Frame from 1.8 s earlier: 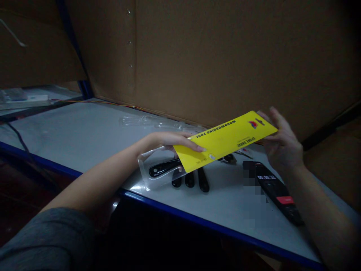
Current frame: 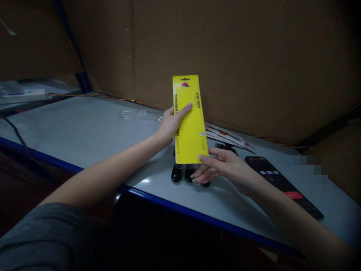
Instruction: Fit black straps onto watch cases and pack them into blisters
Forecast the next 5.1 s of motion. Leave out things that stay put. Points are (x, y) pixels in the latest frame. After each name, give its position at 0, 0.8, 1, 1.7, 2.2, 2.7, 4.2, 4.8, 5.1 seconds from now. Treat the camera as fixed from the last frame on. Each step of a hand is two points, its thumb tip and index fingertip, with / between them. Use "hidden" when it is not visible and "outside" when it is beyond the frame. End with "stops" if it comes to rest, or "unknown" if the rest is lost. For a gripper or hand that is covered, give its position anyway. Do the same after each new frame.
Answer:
yellow-carded blister pack with black tool: (190, 120) (197, 123) (198, 127) (148, 121) (116, 139) stops
black two-handled tool body: (177, 166) (177, 166) (177, 166) (177, 166) (177, 166) (177, 166) (203, 135) (212, 151) (213, 153)
small metal blade plate: hidden hidden hidden (225, 150) (225, 150) (225, 150) (226, 131) (214, 147) (213, 150)
small black cap plate: hidden hidden hidden hidden hidden hidden (234, 136) (220, 150) (218, 149)
left hand: (194, 105)/(194, 108) (203, 114)/(198, 111) (204, 117)/(200, 111) (146, 129)/(149, 120) (148, 132)/(129, 123) (182, 146)/(164, 144) (203, 121)/(199, 126) (210, 143)/(211, 140) (212, 148)/(211, 142)
right hand: (198, 157)/(191, 157) (202, 150)/(195, 149) (200, 154)/(194, 150) (228, 132)/(224, 134) (236, 133)/(235, 136) (221, 150)/(237, 156) (233, 131)/(231, 127) (213, 147)/(218, 142) (210, 149)/(212, 144)

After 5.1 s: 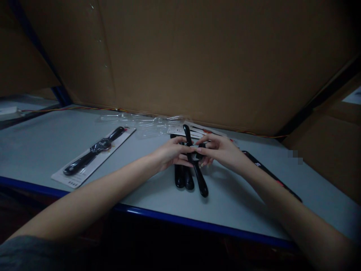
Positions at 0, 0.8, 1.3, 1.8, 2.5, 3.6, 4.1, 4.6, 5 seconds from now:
black two-handled tool body: (193, 156) (193, 157) (195, 159) (192, 155) (187, 152) (191, 153) stops
small black cap plate: (202, 151) (205, 148) (196, 156) (193, 152) (190, 149) hidden hidden hidden hidden
small silver screw: hidden hidden hidden hidden (206, 158) (192, 150) (192, 150) (196, 150) (195, 148)
left hand: (196, 150)/(195, 144) (196, 157)/(193, 144) (193, 151)/(198, 149) (197, 156)/(194, 145) (193, 154)/(189, 141) (195, 159)/(192, 145) stops
right hand: (194, 151)/(196, 146) (200, 140)/(201, 137) (191, 151)/(193, 143) (208, 133)/(208, 135) (205, 159)/(209, 156) (198, 151)/(192, 152) (199, 150)/(192, 149) (199, 153)/(197, 150) (198, 145)/(204, 160)

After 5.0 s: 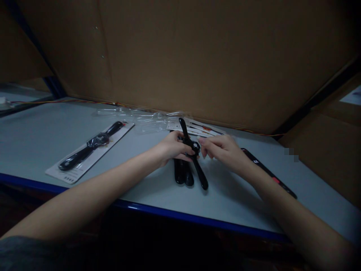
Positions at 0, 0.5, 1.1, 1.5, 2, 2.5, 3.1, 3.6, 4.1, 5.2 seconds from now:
black two-handled tool body: (191, 149) (191, 150) (191, 149) (190, 148) (190, 148) (190, 148) (190, 148) (190, 148) (191, 150) (203, 145)
left hand: (195, 154)/(193, 140) (197, 157)/(192, 142) (197, 157)/(191, 140) (196, 156)/(190, 139) (197, 157)/(191, 140) (196, 156)/(190, 139) (195, 156)/(190, 139) (194, 155)/(190, 139) (196, 157)/(192, 141) (198, 152)/(206, 132)
right hand: (198, 142)/(204, 156) (197, 151)/(201, 158) (203, 152)/(200, 155) (206, 147)/(198, 147) (205, 148)/(194, 147) (203, 149)/(193, 149) (203, 150)/(195, 150) (199, 152)/(193, 150) (196, 148)/(200, 149) (204, 136)/(207, 145)

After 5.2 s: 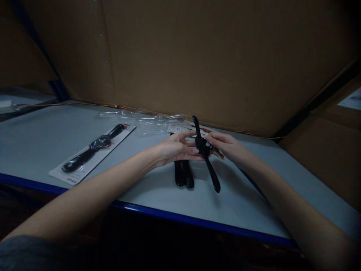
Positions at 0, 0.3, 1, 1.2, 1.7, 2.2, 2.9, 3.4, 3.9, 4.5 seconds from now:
black two-handled tool body: (204, 148) (206, 145) (196, 144) (197, 145) (196, 146) stops
left hand: (198, 154)/(207, 135) (200, 154)/(205, 127) (204, 157)/(204, 138) (204, 160)/(205, 139) (204, 160)/(204, 140) (202, 158)/(201, 140) (206, 159)/(206, 146) (204, 156)/(204, 145) (204, 157)/(203, 145) (202, 157)/(199, 144)
right hand: (204, 138)/(208, 148) (208, 134)/(213, 143) (200, 149)/(212, 150) (200, 149)/(206, 151) (199, 149)/(207, 150) (207, 139)/(211, 146) (203, 138)/(206, 150) (201, 142)/(206, 151) (201, 143)/(206, 152) (199, 144)/(206, 155)

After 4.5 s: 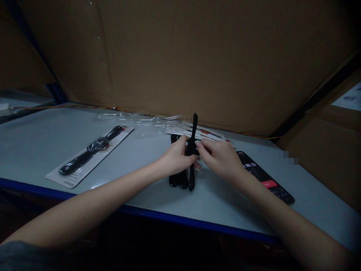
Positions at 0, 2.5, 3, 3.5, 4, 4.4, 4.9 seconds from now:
black two-handled tool body: (193, 149) (209, 149) (209, 147) (207, 146) (197, 146) (199, 147) (201, 150)
clear plastic blister shell: (115, 117) (123, 114) (136, 51) (215, 139) (203, 148) (207, 149) (205, 153)
left hand: (200, 158)/(197, 145) (125, 119)/(116, 108) (132, 58)/(133, 62) (205, 123)/(210, 143) (203, 155)/(206, 142) (206, 152)/(208, 142) (212, 160)/(213, 147)
right hand: (197, 145)/(204, 156) (227, 123)/(225, 130) (230, 117)/(229, 128) (236, 114)/(227, 128) (216, 123)/(215, 132) (211, 131)/(215, 117) (213, 129)/(213, 125)

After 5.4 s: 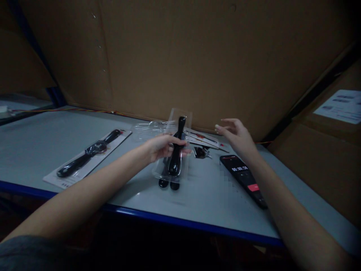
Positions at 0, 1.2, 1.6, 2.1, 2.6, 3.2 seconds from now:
black two-handled tool body: (178, 145) (170, 146) (171, 150) (173, 161) (172, 162) (174, 165)
clear plastic blister shell: (177, 147) (168, 146) (169, 152) (171, 164) (170, 165) (171, 167)
yellow backing card: (202, 137) (207, 136) (244, 113) (225, 135) (250, 139) (262, 132)
left hand: (186, 146)/(185, 139) (179, 144)/(178, 137) (179, 149)/(181, 143) (180, 164)/(188, 158) (177, 170)/(186, 161) (177, 174)/(187, 165)
right hand: (216, 129)/(219, 124) (226, 143)/(227, 143) (256, 117)/(252, 119) (231, 123)/(243, 134) (249, 129)/(255, 130) (250, 124)/(252, 121)

